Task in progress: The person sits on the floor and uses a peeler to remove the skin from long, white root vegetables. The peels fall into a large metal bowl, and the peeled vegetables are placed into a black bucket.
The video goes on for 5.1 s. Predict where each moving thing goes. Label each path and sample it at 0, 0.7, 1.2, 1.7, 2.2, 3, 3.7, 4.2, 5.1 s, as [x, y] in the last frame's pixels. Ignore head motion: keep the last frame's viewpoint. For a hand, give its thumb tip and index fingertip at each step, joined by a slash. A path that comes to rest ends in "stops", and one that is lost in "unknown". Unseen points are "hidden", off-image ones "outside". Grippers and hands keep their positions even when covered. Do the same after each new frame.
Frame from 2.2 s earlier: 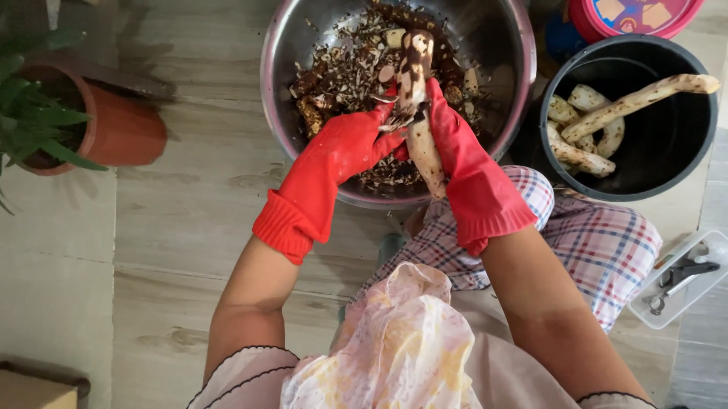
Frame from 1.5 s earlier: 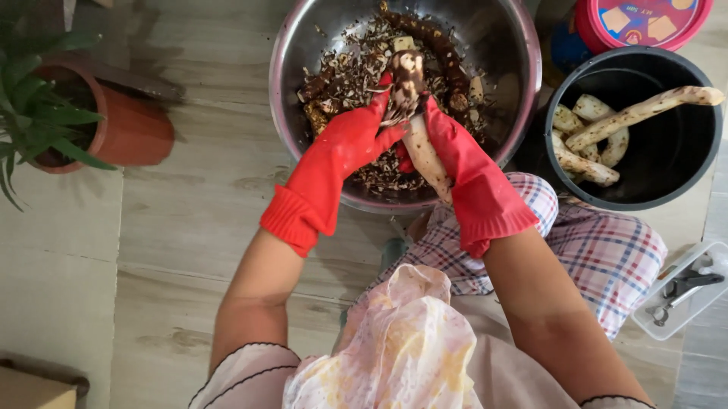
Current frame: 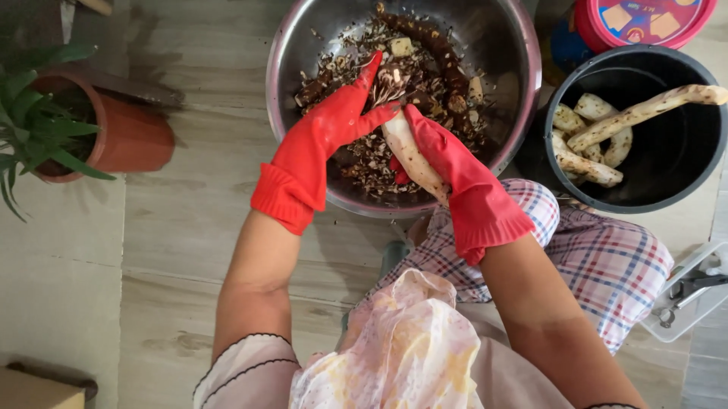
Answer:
long white root vegetable: [403, 139] [401, 134] [406, 132] [412, 136] [411, 132] [407, 134] [412, 131] [437, 112] [434, 131]
yellow-handled peeler: [378, 93] [370, 85] [359, 97] [378, 89] [380, 102] [372, 67] [366, 93] [360, 180] [396, 120]
left hand: [391, 111]/[376, 54] [386, 87]/[389, 53] [383, 76]/[387, 73] [392, 93]/[381, 65] [395, 110]/[376, 61] [388, 60]/[384, 36] [382, 53]/[389, 46] [366, 151]/[371, 162] [393, 133]/[394, 131]
right hand: [414, 109]/[389, 140] [403, 94]/[375, 134] [414, 99]/[386, 135] [422, 101]/[389, 131] [400, 115]/[388, 119] [424, 101]/[388, 134] [421, 99]/[389, 125] [464, 82]/[418, 108] [406, 146]/[428, 109]

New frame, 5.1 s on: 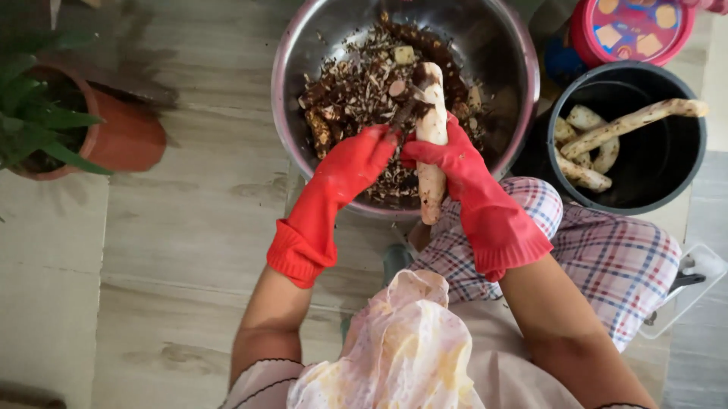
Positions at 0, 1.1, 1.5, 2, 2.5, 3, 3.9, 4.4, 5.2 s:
long white root vegetable: [431, 136] [437, 136] [432, 139] [434, 141] [430, 142] [426, 138] [417, 137] [411, 142] [431, 136]
yellow-handled peeler: [394, 125] [408, 136] [410, 133] [409, 131] [406, 124] [387, 98] [388, 111] [368, 109] [397, 116]
left hand: [391, 137]/[391, 136] [393, 142]/[395, 130] [391, 139]/[397, 127] [388, 132]/[394, 120] [384, 120]/[391, 107] [380, 108]/[380, 99] [382, 109]/[385, 97] [375, 101]/[374, 93] [389, 122]/[390, 115]
right hand: [404, 150]/[425, 115] [416, 144]/[440, 98] [402, 162]/[431, 107] [408, 152]/[436, 109] [410, 155]/[436, 105] [405, 159]/[431, 106] [399, 157]/[433, 108] [399, 153]/[425, 108] [405, 147]/[430, 103]

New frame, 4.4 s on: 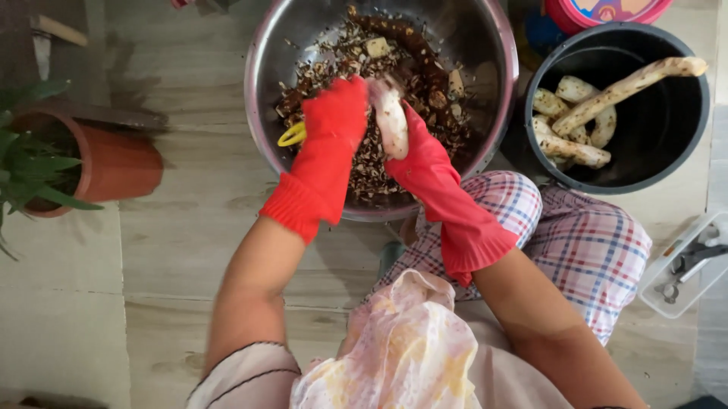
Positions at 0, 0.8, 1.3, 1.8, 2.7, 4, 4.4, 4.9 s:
long white root vegetable: [395, 136] [411, 130] [407, 136] [417, 126] stops
yellow-handled peeler: [347, 108] [378, 111] [375, 94] [394, 105] [383, 100] [383, 97] [387, 122] [385, 121]
left hand: [353, 99]/[352, 91] [370, 119]/[371, 111] [362, 109]/[370, 97] [392, 92]/[383, 96] [371, 108]/[381, 101] [368, 107]/[376, 99] [376, 134]/[381, 122] [371, 124]/[379, 114]

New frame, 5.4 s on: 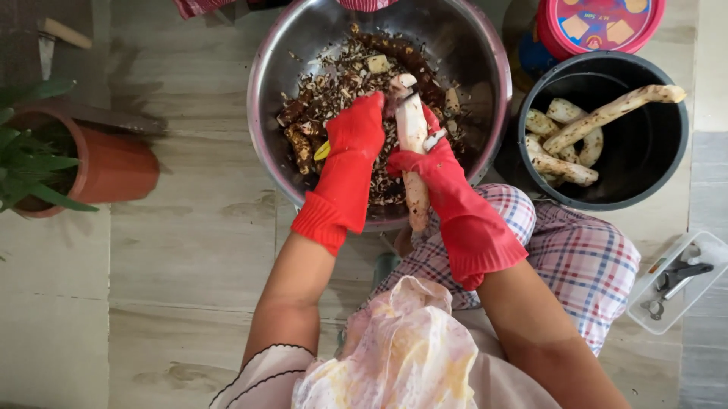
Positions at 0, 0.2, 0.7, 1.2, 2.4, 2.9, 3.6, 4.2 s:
long white root vegetable: [413, 145] [414, 142] [409, 138] [452, 105] [432, 100] [433, 138] [430, 142] [426, 149]
yellow-handled peeler: [382, 109] [380, 95] [352, 77] [367, 111] [384, 78] [416, 132] [416, 119] [411, 108]
left hand: [373, 110]/[376, 96] [368, 111]/[372, 96] [363, 103]/[375, 95] [421, 128]/[414, 108] [389, 80]/[384, 45] [421, 149]/[416, 109] [430, 128]/[410, 99] [420, 119]/[401, 75]
right hand: [390, 157]/[415, 103] [390, 160]/[414, 109] [386, 173]/[402, 107] [403, 156]/[411, 103] [411, 142]/[416, 75] [452, 91]/[439, 104] [455, 104]/[433, 102] [415, 105]/[404, 111]

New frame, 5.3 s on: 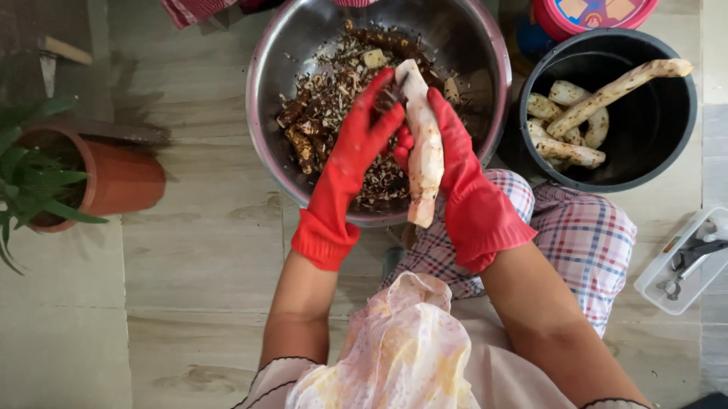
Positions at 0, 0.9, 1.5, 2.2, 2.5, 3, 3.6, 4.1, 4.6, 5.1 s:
long white root vegetable: [425, 141] [431, 146] [436, 144] [430, 149] [427, 156] [420, 154] [424, 149] [423, 148] [431, 152] [436, 144]
yellow-handled peeler: [384, 105] [388, 116] [398, 116] [392, 111] [378, 103] [376, 97] [393, 130] [381, 126] [378, 115] [388, 109]
left hand: [402, 110]/[391, 71] [407, 125]/[393, 80] [410, 129]/[387, 82] [399, 129]/[384, 76] [393, 111]/[384, 84] [390, 106]/[386, 84] [399, 145]/[385, 96] [390, 135]/[377, 97] [396, 130]/[373, 79] [407, 124]/[388, 76]
right hand: [437, 96]/[407, 113] [439, 98]/[407, 122] [442, 110]/[419, 116] [433, 108]/[410, 124] [440, 128]/[405, 128] [425, 104]/[403, 143] [459, 113]/[412, 123] [423, 127]/[415, 119] [435, 111]/[403, 135] [431, 104]/[405, 130]

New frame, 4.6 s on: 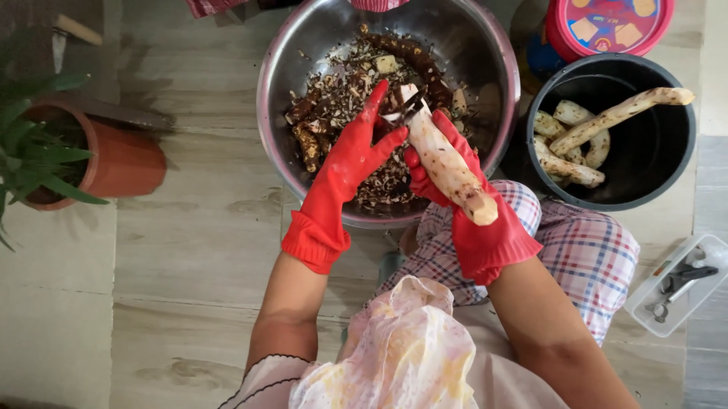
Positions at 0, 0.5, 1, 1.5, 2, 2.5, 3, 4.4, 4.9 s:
long white root vegetable: [441, 157] [448, 150] [444, 158] [435, 161] [423, 170] [440, 160] [434, 163] [442, 167] [434, 169]
yellow-handled peeler: [392, 117] [403, 111] [391, 99] [366, 135] [378, 104] [403, 144] [398, 135] [386, 118] [386, 114]
left hand: [410, 132]/[391, 80] [420, 127]/[404, 79] [408, 102]/[396, 87] [387, 96]/[386, 91] [394, 111]/[388, 94] [416, 155]/[403, 101] [416, 147]/[397, 93] [401, 126]/[393, 90] [401, 118]/[396, 92]
right hand: [448, 117]/[415, 138] [446, 110]/[419, 133] [447, 126]/[419, 128] [450, 132]/[410, 129] [428, 131]/[414, 128] [443, 127]/[425, 124] [441, 122]/[413, 134] [447, 117]/[404, 148] [469, 126]/[406, 155]

